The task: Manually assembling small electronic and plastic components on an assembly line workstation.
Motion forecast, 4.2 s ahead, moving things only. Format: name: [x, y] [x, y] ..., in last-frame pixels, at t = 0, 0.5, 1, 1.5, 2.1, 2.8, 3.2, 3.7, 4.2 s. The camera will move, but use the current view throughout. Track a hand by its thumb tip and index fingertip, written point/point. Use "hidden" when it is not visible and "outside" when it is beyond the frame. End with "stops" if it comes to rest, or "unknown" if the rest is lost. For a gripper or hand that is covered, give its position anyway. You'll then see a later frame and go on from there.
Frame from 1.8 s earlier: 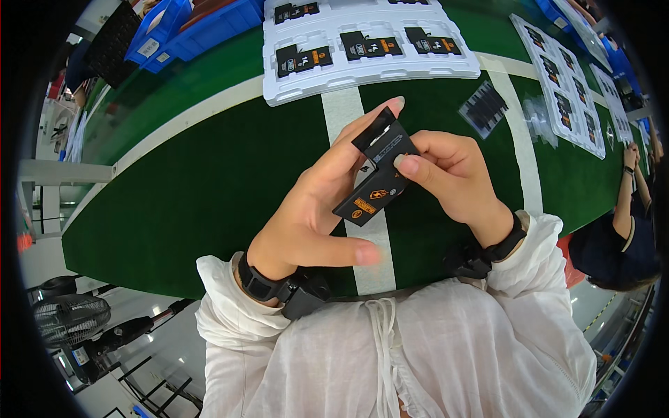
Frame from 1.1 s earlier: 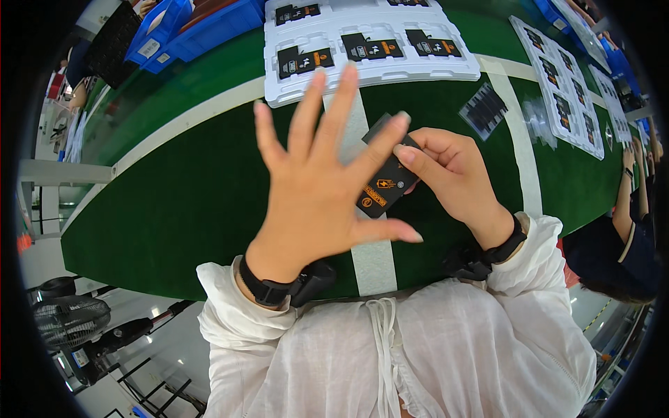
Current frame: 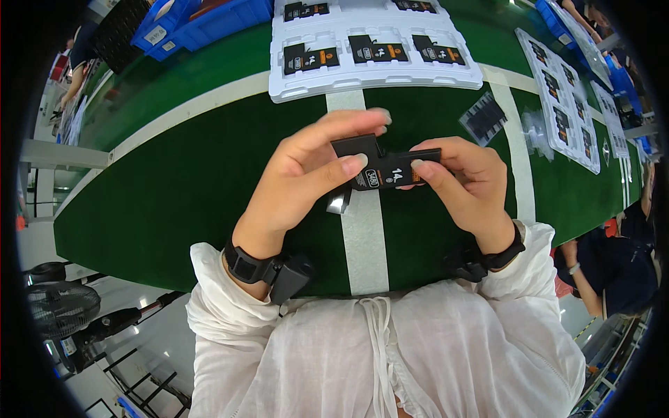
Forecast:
black L-shaped phone battery: [385, 168] [395, 39] [372, 3] [359, 6] stops
black L-shaped phone battery: [415, 5] [415, 5] [415, 5] [415, 5] [415, 5] [415, 5] [411, 7] outside [428, 176]
small black adhesive sticker: [338, 200] [338, 200] [340, 153] [335, 142] [365, 177] [358, 186] stops
clear plastic backing film: [337, 206] [337, 206] [336, 155] [311, 132] [342, 162] [531, 125] hidden hidden hidden
left hand: [361, 155]/[379, 123] [355, 216]/[363, 160] [357, 175]/[350, 137] [357, 161]/[333, 116] [349, 160]/[346, 165] [349, 167]/[338, 123] [350, 170]/[344, 128] [353, 171]/[353, 130] [395, 151]/[398, 93]
right hand: [418, 166]/[411, 153] [418, 35]/[414, 41] outside/[389, 5] [345, 130]/[348, 115] [375, 170]/[386, 147] [504, 88]/[526, 100] [427, 13]/[419, 4] [449, 5]/[449, 4] [487, 146]/[453, 137]

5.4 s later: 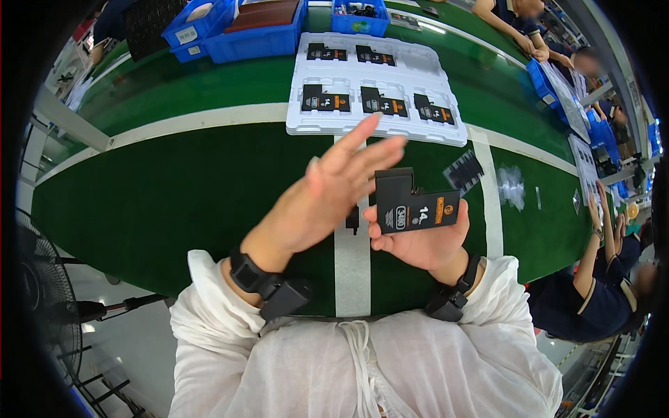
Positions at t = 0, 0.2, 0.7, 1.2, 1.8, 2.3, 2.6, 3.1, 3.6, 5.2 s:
black L-shaped phone battery: [413, 206] [385, 199] [376, 224] [377, 221] [376, 222] [377, 221] [377, 221] [379, 223] [387, 220] [391, 187]
small black adhesive sticker: [352, 218] [352, 218] [352, 218] [352, 218] [352, 218] [352, 218] [352, 218] [352, 218] [353, 215] [364, 158]
left hand: [313, 161]/[370, 115] [342, 227]/[353, 181] [342, 231]/[357, 196] [341, 235]/[358, 198] unknown
right hand: [465, 194]/[391, 184] [424, 224]/[400, 194] [392, 266]/[377, 225] [392, 267]/[377, 225] [394, 268]/[377, 226] [393, 267]/[376, 225] [391, 267]/[376, 225] [390, 266]/[377, 224] [416, 207]/[418, 203] [412, 190]/[405, 195]

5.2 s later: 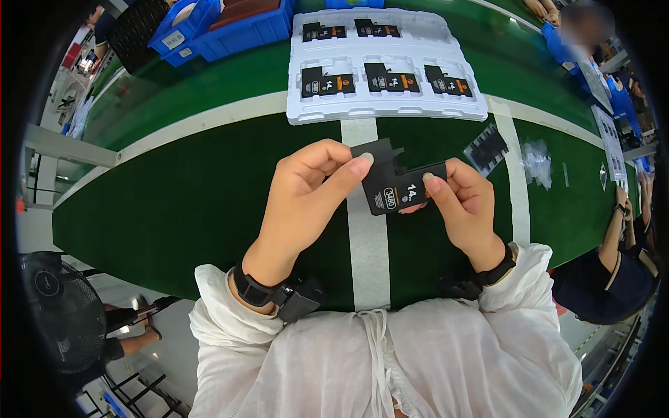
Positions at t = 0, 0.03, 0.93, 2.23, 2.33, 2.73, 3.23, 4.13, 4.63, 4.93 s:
black L-shaped phone battery: [397, 186] [396, 187] [400, 212] [403, 227] [403, 226] [406, 231] [389, 183] [401, 178] [391, 204] [382, 207]
small black adhesive sticker: [370, 147] [368, 149] [402, 165] [405, 174] [405, 174] [410, 181] [366, 145] [380, 135] [364, 179] [367, 176]
left hand: [371, 171]/[358, 164] [370, 171]/[357, 167] [393, 185]/[402, 191] [391, 194]/[411, 199] [391, 194]/[411, 199] [394, 198]/[412, 202] [373, 170]/[394, 170] [384, 205]/[376, 128] [388, 204]/[370, 138] [388, 202]/[385, 161]
right hand: [428, 178]/[420, 183] [427, 179]/[420, 184] [424, 191]/[425, 190] [423, 198]/[421, 199] [423, 198]/[421, 199] [421, 199]/[418, 195] [425, 178]/[415, 186] [434, 172]/[412, 190] [421, 180]/[398, 196] [406, 198]/[400, 195]

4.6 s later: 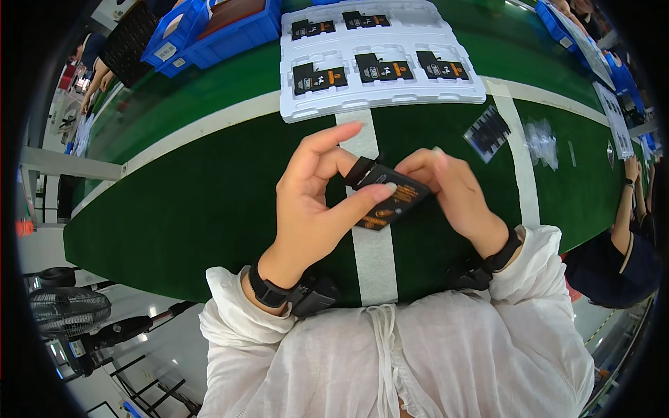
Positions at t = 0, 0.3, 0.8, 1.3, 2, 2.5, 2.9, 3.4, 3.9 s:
black L-shaped phone battery: [389, 194] [380, 198] [388, 202] [394, 210] [387, 193] [388, 191] [393, 189] [423, 239] [395, 184]
small black adhesive sticker: [360, 171] [362, 168] [375, 165] hidden hidden [392, 156] hidden hidden hidden
left hand: [385, 195]/[360, 129] [384, 193]/[379, 151] [406, 289]/[413, 152] [402, 266]/[416, 173] [405, 261]/[408, 156] [388, 253]/[405, 135] [413, 238]/[396, 139] [397, 234]/[394, 144] [369, 179]/[377, 150]
right hand: [418, 168]/[397, 186] [405, 187]/[399, 185] [410, 174]/[397, 180] [426, 181]/[430, 179] [431, 181]/[425, 182] [409, 187]/[398, 186] [410, 176]/[400, 184] [411, 207]/[400, 238] [424, 180]/[415, 176]

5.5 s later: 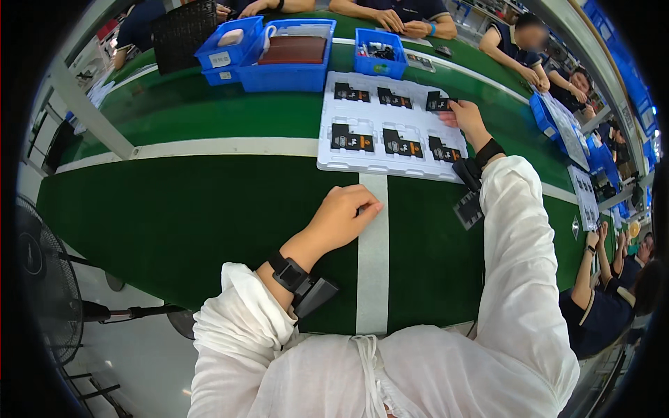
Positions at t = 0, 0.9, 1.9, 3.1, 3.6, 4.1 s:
left hand: [378, 207]/[371, 210] [375, 211]/[372, 209] [395, 224]/[406, 208] [388, 228]/[390, 222] unknown
right hand: [449, 97]/[443, 103] [448, 144]/[432, 150] [386, 236]/[380, 240] [385, 242]/[380, 247] [386, 242]/[381, 247] unknown

